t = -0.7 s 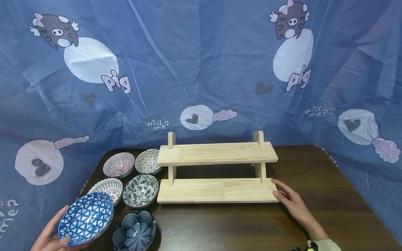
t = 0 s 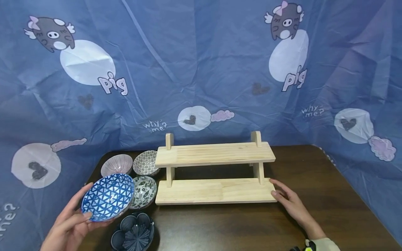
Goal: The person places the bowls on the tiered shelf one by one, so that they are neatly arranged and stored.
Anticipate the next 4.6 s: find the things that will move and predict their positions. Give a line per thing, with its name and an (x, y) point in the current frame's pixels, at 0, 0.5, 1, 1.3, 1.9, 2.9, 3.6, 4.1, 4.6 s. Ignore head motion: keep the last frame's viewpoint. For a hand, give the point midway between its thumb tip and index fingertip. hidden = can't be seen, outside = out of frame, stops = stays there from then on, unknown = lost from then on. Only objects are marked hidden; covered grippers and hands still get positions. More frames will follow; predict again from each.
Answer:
blue bowl with white triangle pattern: (108, 198) (129, 183) (147, 173) (153, 167) (169, 157) (194, 149) (211, 146) (223, 145) (234, 144)
left hand: (95, 193) (116, 178) (135, 167) (141, 162) (156, 152) (179, 146) (196, 142) (208, 140) (219, 140)

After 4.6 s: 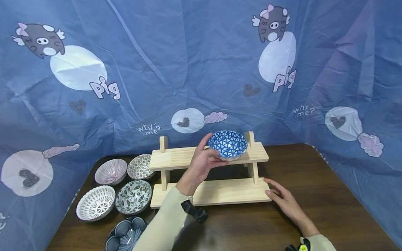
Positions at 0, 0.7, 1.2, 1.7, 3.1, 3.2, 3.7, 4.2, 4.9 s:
blue bowl with white triangle pattern: (227, 145) (238, 144) (243, 144) stops
left hand: (213, 142) (223, 141) (228, 141) (228, 141) (217, 142) (214, 143) (205, 148) (190, 154) (160, 172)

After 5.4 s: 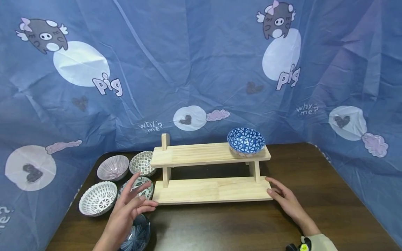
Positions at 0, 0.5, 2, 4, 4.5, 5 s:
left hand: (143, 179) (122, 193) (94, 227) unknown

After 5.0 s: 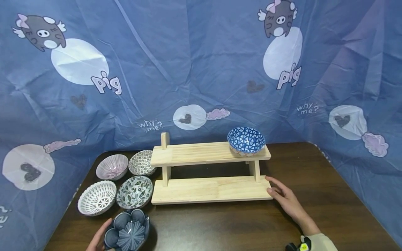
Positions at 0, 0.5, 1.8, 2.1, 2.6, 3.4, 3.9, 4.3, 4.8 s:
dark blue flower-shaped bowl: (127, 231) (128, 226) (145, 190) (151, 183) (164, 172) (180, 157) (188, 150) (194, 146) (201, 143)
left hand: (115, 229) (115, 222) (131, 187) (138, 179) (150, 168) (167, 153) (175, 148) (181, 144) (188, 141)

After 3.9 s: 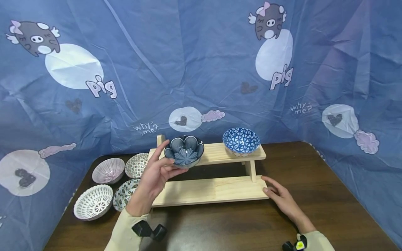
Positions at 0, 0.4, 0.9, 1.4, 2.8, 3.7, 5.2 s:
dark blue flower-shaped bowl: (184, 151) (190, 148) (197, 145) (201, 143) (205, 144) stops
left hand: (171, 149) (176, 145) (183, 143) (188, 142) (191, 142) (177, 149) (122, 176)

